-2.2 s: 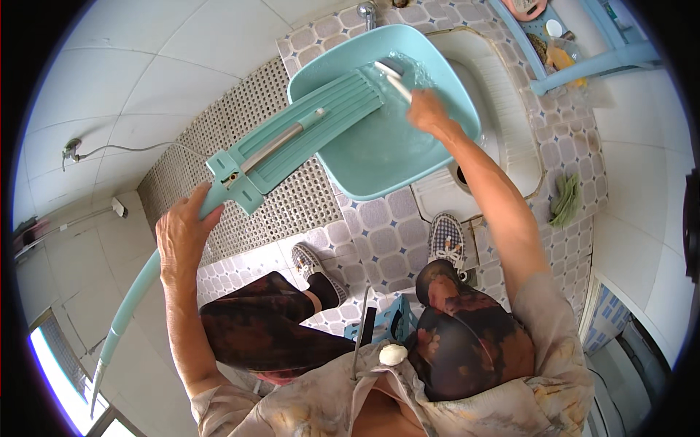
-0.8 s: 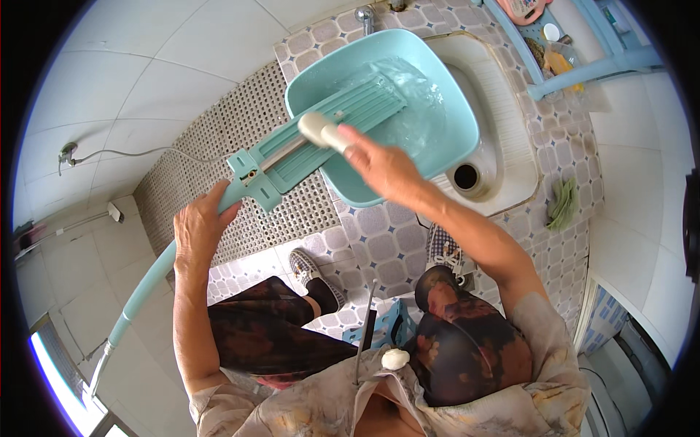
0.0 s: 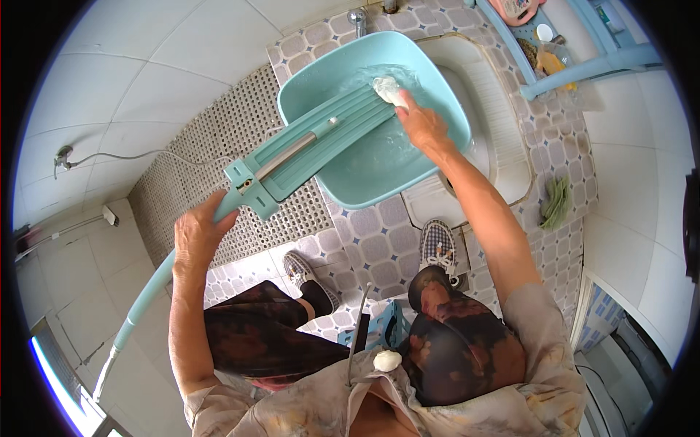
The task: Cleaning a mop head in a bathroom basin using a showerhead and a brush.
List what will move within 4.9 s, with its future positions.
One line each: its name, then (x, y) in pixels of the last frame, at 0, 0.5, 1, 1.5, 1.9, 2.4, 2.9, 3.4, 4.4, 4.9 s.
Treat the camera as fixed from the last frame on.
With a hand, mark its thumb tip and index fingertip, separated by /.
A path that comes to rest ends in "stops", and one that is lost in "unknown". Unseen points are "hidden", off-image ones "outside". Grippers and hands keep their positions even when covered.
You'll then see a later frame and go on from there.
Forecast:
teal flat mop: (249, 188) (251, 189) (250, 192) (256, 191) (256, 189) (256, 188) (263, 186) (273, 182) (269, 166) (272, 167)
white scrub brush: (396, 97) (356, 109) (359, 110) (404, 96) (367, 140) (365, 136) (376, 122) (416, 128) (301, 133) (316, 98)
left hand: (234, 215)/(224, 195) (236, 216)/(226, 193) (236, 219)/(225, 199) (242, 216)/(231, 197) (243, 216)/(231, 200) (244, 213)/(232, 200) (250, 213)/(237, 198) (244, 216)/(240, 194) (236, 201)/(234, 178) (241, 202)/(238, 179)
right hand: (399, 109)/(404, 94) (365, 118)/(365, 102) (369, 122)/(370, 107) (406, 106)/(411, 91) (378, 152)/(378, 133) (379, 158)/(379, 131) (383, 138)/(389, 117) (426, 141)/(427, 117) (318, 147)/(309, 120) (336, 114)/(331, 94)

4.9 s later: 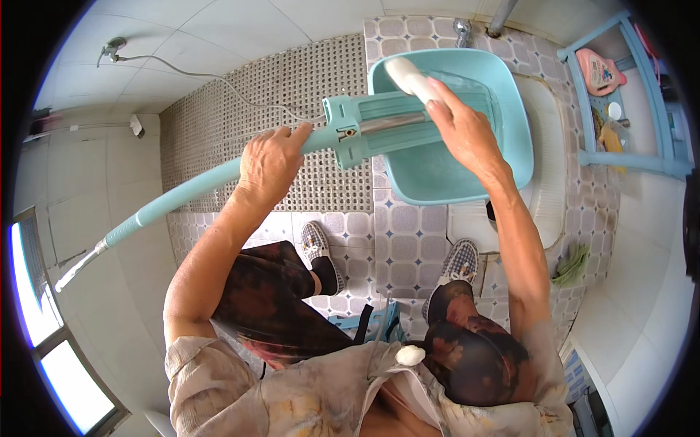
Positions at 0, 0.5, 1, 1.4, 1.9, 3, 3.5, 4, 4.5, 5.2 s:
teal flat mop: (346, 132) (342, 138) (334, 125) (334, 134) (337, 142) (361, 156) (347, 150) (306, 164) (301, 150) (326, 150)
white scrub brush: (418, 85) (498, 111) (476, 147) (495, 137) (483, 141) (376, 140) (415, 119) (483, 114) (476, 119) (486, 123)
left hand: (300, 154)/(307, 131) (302, 160)/(312, 132) (302, 148)/(308, 147) (301, 149)/(300, 164) (304, 155)/(301, 169) (326, 155)/(317, 169) (318, 162)/(315, 180) (272, 175)/(272, 188) (269, 163)/(270, 177) (300, 160)/(307, 181)
right hand: (433, 109)/(432, 88) (501, 128)/(509, 112) (477, 156)/(482, 140) (496, 153)/(504, 135) (489, 163)/(494, 143) (396, 169)/(390, 133) (424, 143)/(428, 116) (481, 128)/(492, 115) (477, 139)/(484, 119) (485, 141)/(491, 125)

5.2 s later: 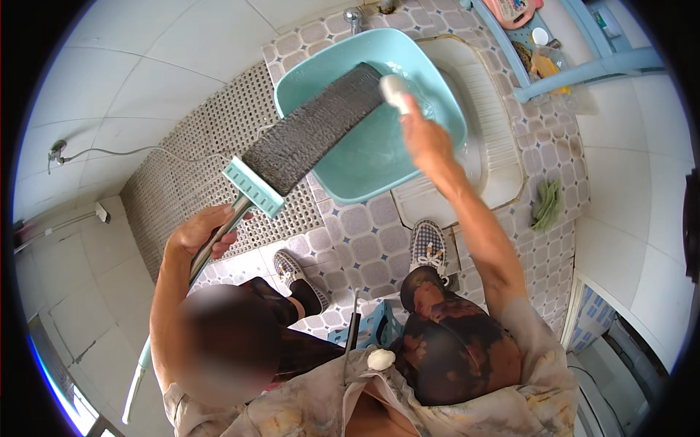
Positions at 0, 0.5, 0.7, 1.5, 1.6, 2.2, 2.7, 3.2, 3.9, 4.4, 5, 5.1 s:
teal flat mop: (253, 187) (235, 208) (235, 210) (241, 194) (240, 194) (247, 194) (249, 172) (254, 177) (235, 198) (254, 189) (253, 187) (256, 183)
white scrub brush: (400, 101) (414, 101) (397, 102) (326, 116) (349, 102) (401, 93) (377, 88) (389, 81) (402, 98) (329, 161) (407, 95) (395, 99)
left hand: (232, 205)/(247, 220) (214, 228)/(218, 242) (213, 231)/(217, 243) (221, 213)/(233, 224) (219, 213)/(231, 225) (220, 214)/(226, 223) (224, 193)/(218, 212) (233, 198)/(231, 211) (216, 222)/(215, 224) (233, 210)/(236, 228) (233, 207)/(241, 224) (235, 206)/(241, 224)
right hand: (404, 119)/(407, 101) (412, 117)/(414, 100) (402, 119)/(404, 105) (334, 134)/(331, 113) (351, 119)/(349, 101) (394, 108)/(406, 88) (382, 95)/(385, 83) (387, 89)/(390, 77) (403, 105)/(408, 96) (341, 176)/(338, 147) (408, 104)/(416, 92) (400, 110)/(402, 94)

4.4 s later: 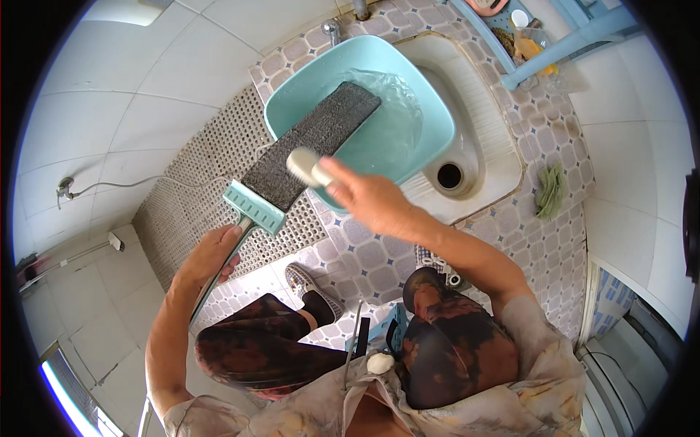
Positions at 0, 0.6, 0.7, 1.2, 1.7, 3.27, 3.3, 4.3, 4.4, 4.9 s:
teal flat mop: (254, 208) (253, 206) (255, 202) (271, 196) (259, 190) (257, 188) (253, 189) (258, 201) (259, 203) (235, 228)
white scrub brush: (320, 174) (394, 99) (380, 104) (248, 156) (369, 145) (411, 125) (413, 116) (301, 151) (332, 116) (369, 94)
left hand: (236, 230)/(241, 246) (236, 227)/(245, 242) (237, 226)/(246, 242) (252, 215)/(252, 234) (242, 209)/(244, 227) (240, 210)/(244, 225) (237, 209)/(242, 223) (241, 223)/(243, 241) (243, 225)/(242, 245) (215, 246)/(215, 266)
right hand: (333, 187)/(328, 159) (395, 107)/(403, 94) (385, 115)/(387, 99) (260, 166)/(248, 142) (381, 158)/(372, 137) (405, 141)/(397, 119) (413, 129)/(407, 108) (314, 166)/(298, 141) (338, 128)/(333, 110) (375, 103)/(375, 87)

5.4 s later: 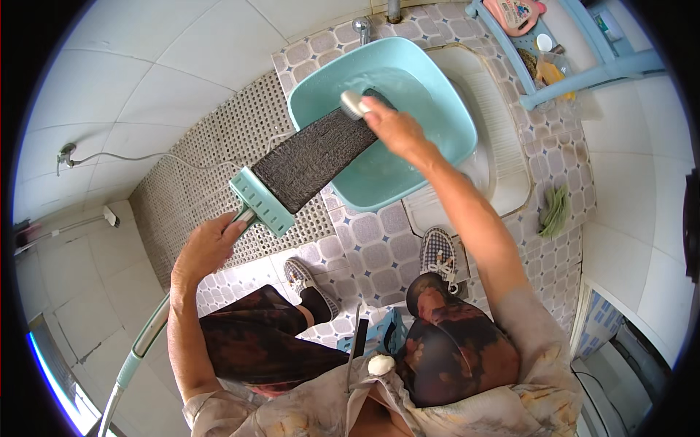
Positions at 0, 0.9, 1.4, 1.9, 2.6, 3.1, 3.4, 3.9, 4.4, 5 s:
teal flat mop: (261, 202) (261, 197) (252, 205) (255, 205) (288, 182) (287, 183) (276, 188) (241, 198) (257, 192) (251, 198)
white scrub brush: (362, 108) (352, 136) (424, 119) (425, 129) (307, 148) (384, 161) (366, 150) (405, 127) (335, 135) (409, 105)
left hand: (241, 224)/(237, 231) (240, 217)/(241, 237) (232, 225)/(232, 244) (236, 224)/(232, 244) (269, 201)/(264, 222) (266, 204)/(268, 223) (255, 205)/(267, 222) (219, 217)/(217, 233) (234, 211)/(230, 231) (230, 216)/(225, 236)
right hand: (367, 116)/(365, 101) (358, 151)/(352, 126) (429, 107)/(419, 121) (433, 119)/(421, 130) (317, 167)/(312, 142) (398, 175)/(382, 147) (382, 168)/(367, 139) (412, 139)/(412, 122) (345, 152)/(342, 125) (409, 118)/(416, 97)

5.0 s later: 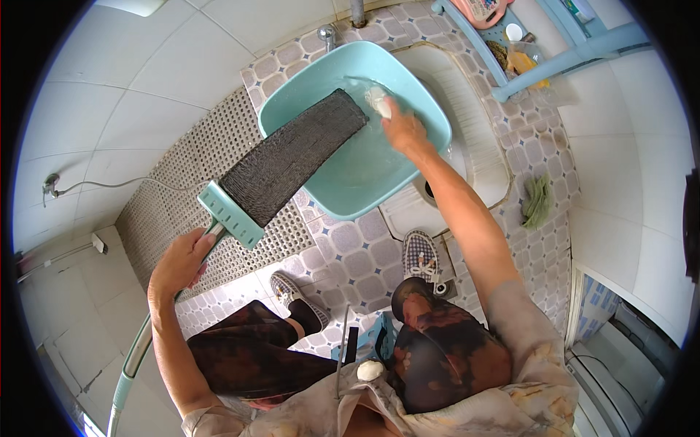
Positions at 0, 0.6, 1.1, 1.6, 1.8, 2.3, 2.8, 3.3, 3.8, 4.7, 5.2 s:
teal flat mop: (230, 215) (241, 210) (245, 220) (235, 221) (232, 221) (230, 224) (222, 215) (243, 199) (247, 204) (256, 198) (260, 198)
white scrub brush: (384, 108) (321, 126) (375, 103) (386, 112) (379, 95) (414, 130) (394, 107) (316, 141) (381, 106) (398, 109) (310, 197)
left hand: (211, 234)/(208, 254) (222, 230)/(218, 251) (223, 241)/(219, 258) (213, 241)/(215, 252) (213, 243)/(214, 255) (209, 245)/(213, 253) (203, 239)/(205, 244) (223, 221)/(224, 242) (227, 225)/(224, 246) (236, 219)/(237, 241) (241, 218)/(246, 236)
right hand: (384, 122)/(390, 100) (326, 137)/(327, 121) (374, 99)/(375, 90) (385, 107)/(385, 103) (376, 91)/(376, 87) (415, 136)/(417, 124) (393, 117)/(400, 99) (322, 158)/(319, 123) (381, 114)/(387, 101) (396, 117)/(402, 103) (320, 210)/(310, 182)

